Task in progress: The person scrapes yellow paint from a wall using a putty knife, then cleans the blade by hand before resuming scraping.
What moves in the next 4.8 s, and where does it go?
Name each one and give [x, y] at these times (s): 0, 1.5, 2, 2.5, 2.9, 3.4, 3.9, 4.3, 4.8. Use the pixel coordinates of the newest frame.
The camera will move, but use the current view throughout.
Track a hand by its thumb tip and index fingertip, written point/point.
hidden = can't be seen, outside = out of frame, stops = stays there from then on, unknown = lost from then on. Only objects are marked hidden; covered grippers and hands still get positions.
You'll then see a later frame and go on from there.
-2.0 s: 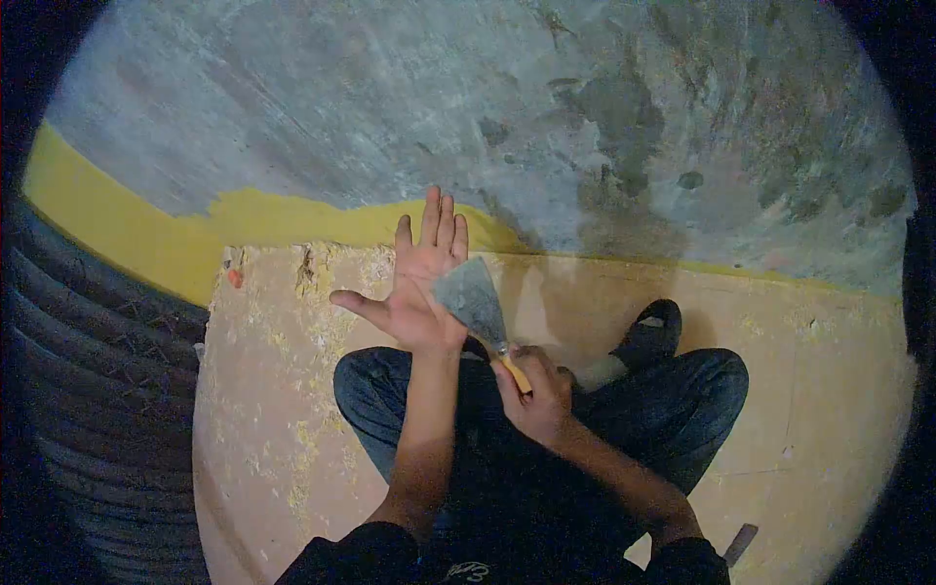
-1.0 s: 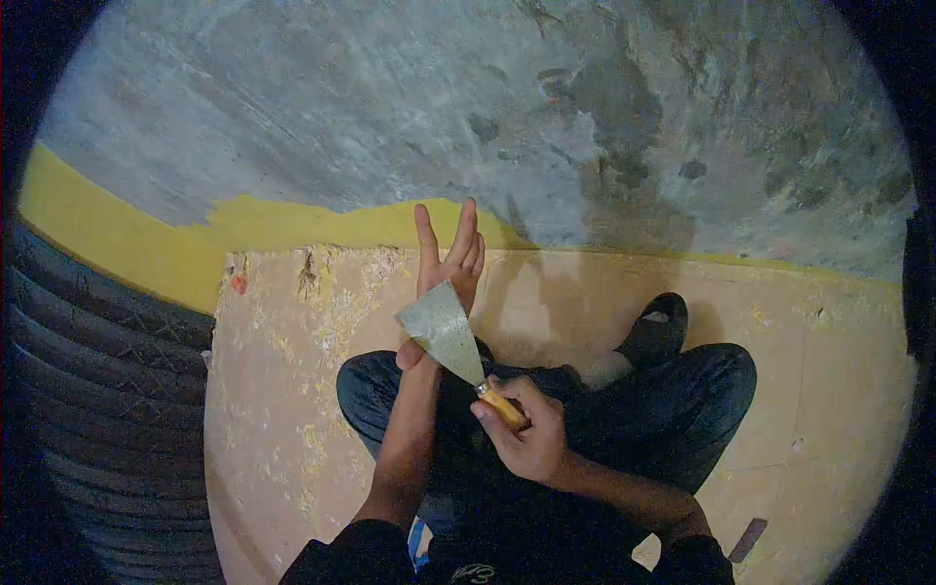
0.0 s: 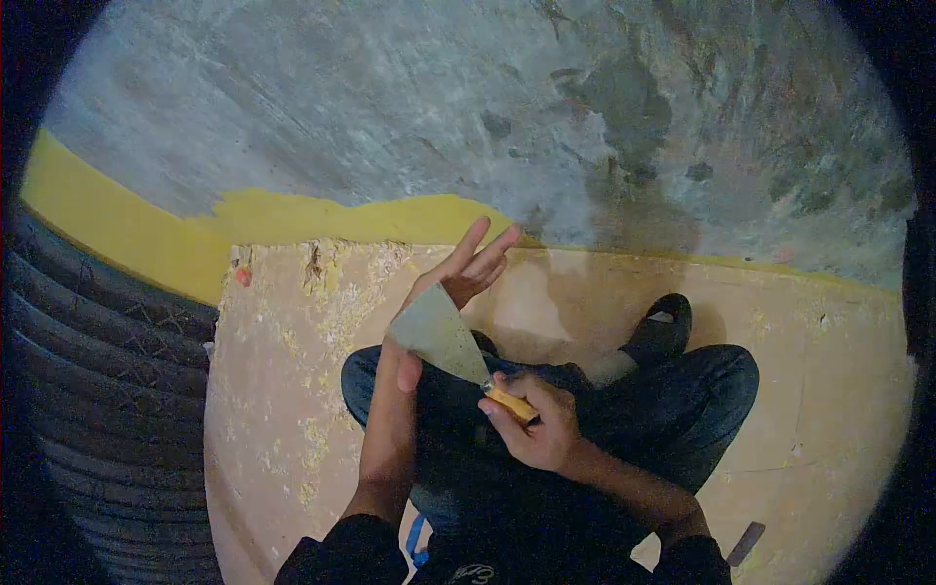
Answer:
putty knife with yellow wooden handle: [456, 352] [489, 321] [503, 316] [492, 317] [468, 340] [460, 350] [455, 360] [497, 320] [531, 289]
left hand: [412, 357]/[485, 223] [327, 323]/[462, 250] [315, 325]/[442, 248] [343, 303]/[450, 240] [336, 299]/[424, 216] [377, 344]/[438, 211] [416, 342]/[447, 214] [372, 341]/[399, 300] [388, 348]/[402, 339]
right hand: [483, 407]/[501, 392] [511, 372]/[525, 356] [520, 371]/[528, 352] [508, 363]/[520, 349] [479, 395]/[496, 377] [476, 405]/[495, 394] [475, 414]/[495, 395] [511, 381]/[535, 362] [537, 348]/[558, 329]

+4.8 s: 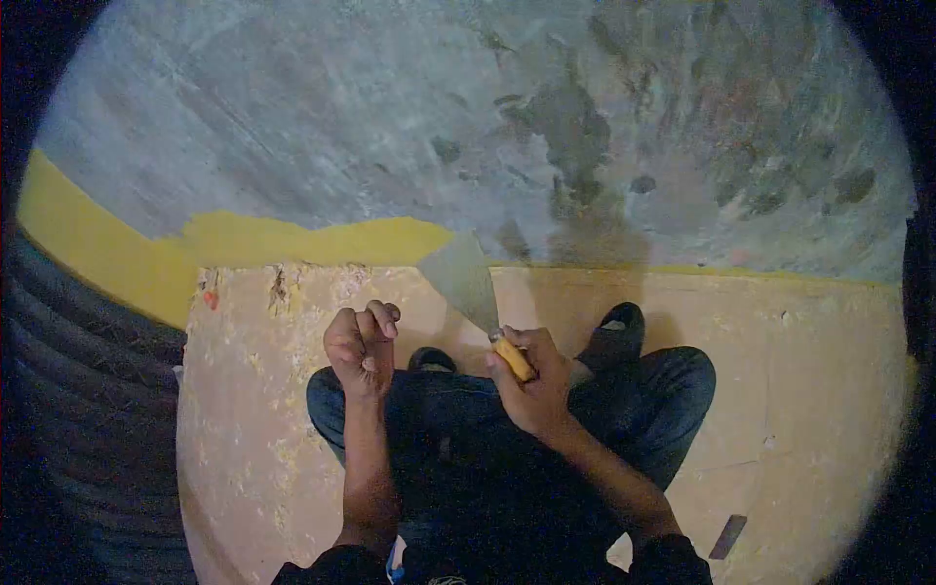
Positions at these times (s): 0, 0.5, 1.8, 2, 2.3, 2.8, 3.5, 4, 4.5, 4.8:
putty knife with yellow wooden handle: [477, 301] [525, 280] [441, 264] [422, 263] [433, 269] [394, 275] [438, 293] [467, 321] [461, 350] [446, 361]
left hand: [345, 355]/[358, 349] [390, 301]/[399, 312] [432, 292]/[458, 297] [406, 278]/[431, 258] [417, 278]/[446, 282] [370, 278]/[395, 289] [423, 300]/[429, 294] [456, 329]/[448, 315] [446, 352]/[453, 339] [421, 354]/[447, 348]
right hand: [486, 356]/[504, 337] [540, 306]/[531, 298] [448, 304]/[448, 286] [444, 299]/[465, 266] [441, 302]/[449, 281] [544, 336]/[479, 229] [565, 332]/[467, 243] [524, 343]/[473, 230] [516, 365]/[468, 222] [586, 381]/[484, 231]

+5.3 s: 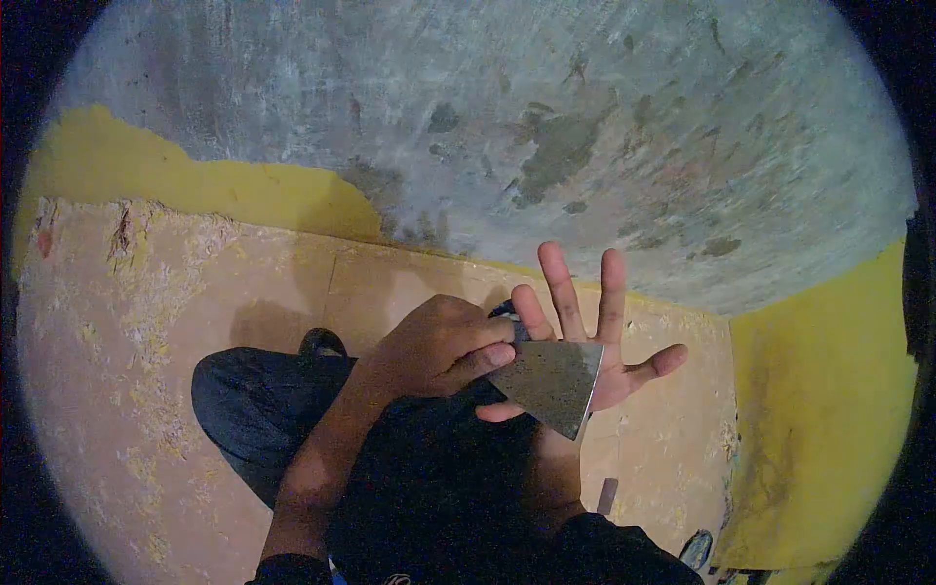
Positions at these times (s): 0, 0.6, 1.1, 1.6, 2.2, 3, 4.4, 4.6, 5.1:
putty knife with yellow wooden handle: [522, 373] [511, 375] [504, 286] [500, 287] [472, 276] [492, 305] [486, 301] [488, 307] [495, 304]
left hand: [509, 357]/[495, 347] [502, 358]/[481, 348] [487, 287]/[469, 284] [486, 290]/[463, 288] [456, 265]/[485, 299] [479, 284]/[500, 348] [460, 270]/[495, 343] [461, 274]/[496, 345] [469, 275]/[497, 339]
right hand: [689, 347]/[611, 249] [691, 337]/[607, 250] [648, 387]/[650, 260] [505, 359]/[539, 283] [652, 361]/[580, 253] [527, 391]/[558, 230] [591, 361]/[590, 239] [580, 364]/[582, 263] [627, 354]/[569, 267]

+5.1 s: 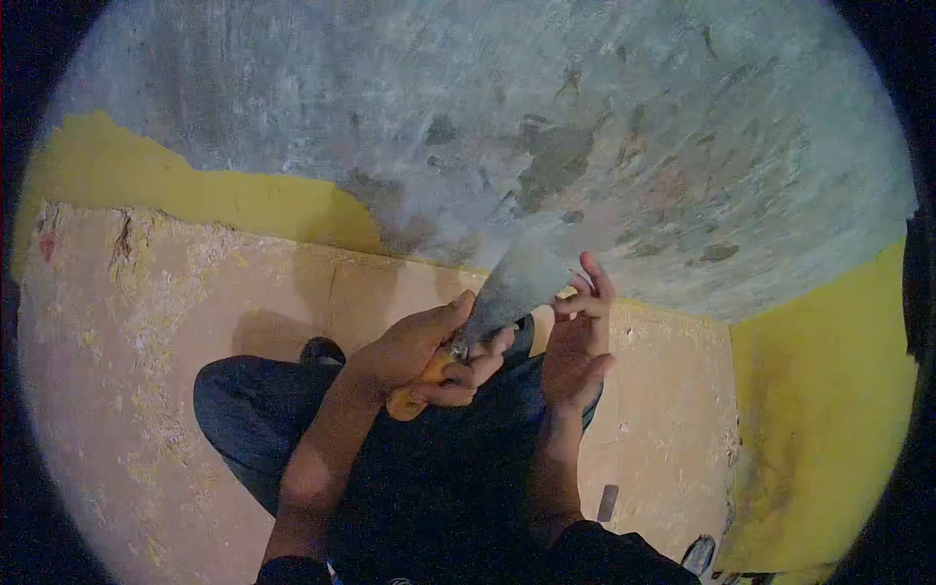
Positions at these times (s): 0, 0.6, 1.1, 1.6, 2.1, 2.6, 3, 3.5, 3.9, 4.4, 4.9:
putty knife with yellow wooden handle: [490, 314] [540, 353] [548, 362] [553, 367] [547, 364] [540, 378] [532, 366] [516, 337] [455, 273] [366, 236] [400, 256]
left hand: [465, 286]/[493, 349] [542, 378]/[530, 335] [550, 400]/[528, 332] [557, 403]/[530, 344] [554, 401]/[530, 333] [538, 406]/[515, 357] [525, 377]/[509, 356] [508, 328]/[492, 375] [440, 274]/[445, 319] [358, 230]/[381, 259] [381, 248]/[396, 259]
right hand: [620, 362]/[564, 278] [654, 396]/[634, 285] [633, 430]/[625, 310] [665, 411]/[661, 315] [632, 428]/[599, 295] [670, 425]/[609, 339] [678, 423]/[594, 345] [673, 389]/[586, 307] [632, 284]/[576, 239] [506, 220]/[538, 189] [430, 296]/[420, 298]

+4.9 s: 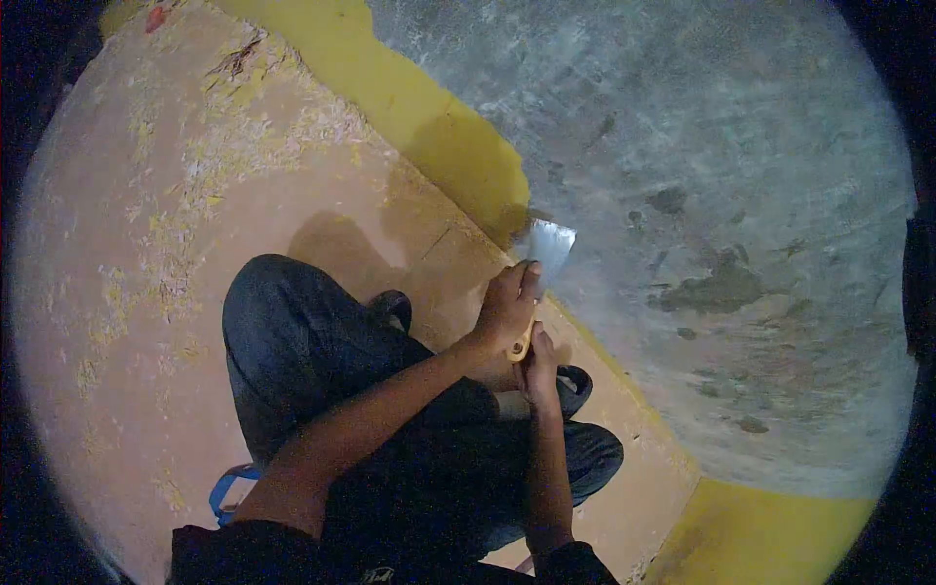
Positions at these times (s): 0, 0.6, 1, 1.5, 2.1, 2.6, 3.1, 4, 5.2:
putty knife with yellow wooden handle: [538, 275] [562, 266] [550, 245] [541, 233] [539, 234] [535, 229] [531, 222] [536, 220] [537, 227]
left hand: [537, 264]/[537, 279] [572, 272]/[541, 231] [557, 250]/[537, 210] [555, 244]/[540, 208] [549, 241]/[534, 204] [547, 234]/[531, 202] [546, 230]/[532, 200] [540, 217]/[526, 187] [543, 225]/[527, 190]
right hand: [536, 328]/[520, 319] [571, 308]/[586, 290] [546, 277]/[562, 264] [542, 278]/[557, 259] [558, 255]/[557, 256] [554, 252]/[548, 262] [551, 242]/[545, 246] [557, 245]/[552, 251] [564, 235]/[553, 246]

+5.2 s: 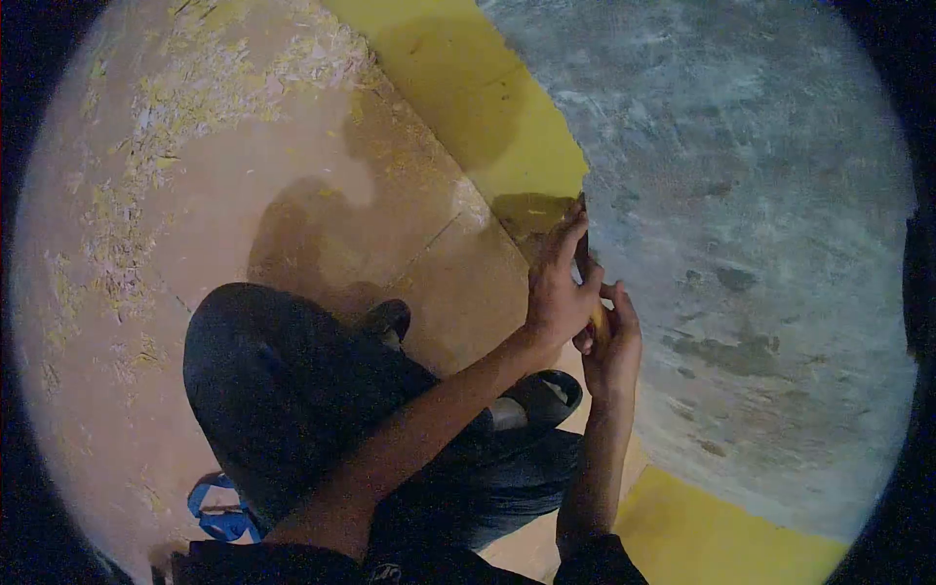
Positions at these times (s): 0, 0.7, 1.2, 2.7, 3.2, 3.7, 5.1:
putty knife with yellow wooden handle: [585, 263] [581, 272] [577, 268] [557, 281] [553, 285] [554, 277] [545, 266]
left hand: [589, 259]/[584, 215] [588, 274]/[580, 230] [585, 277]/[579, 232] [564, 300]/[561, 256] [554, 295]/[550, 254] [556, 285]/[557, 248] [557, 348]/[532, 315]
right hand: [616, 285]/[598, 291] [635, 298]/[600, 301] [631, 321]/[605, 306] [602, 313]/[578, 323] [596, 320]/[574, 334] [584, 315]/[564, 328] [540, 282]/[547, 276]

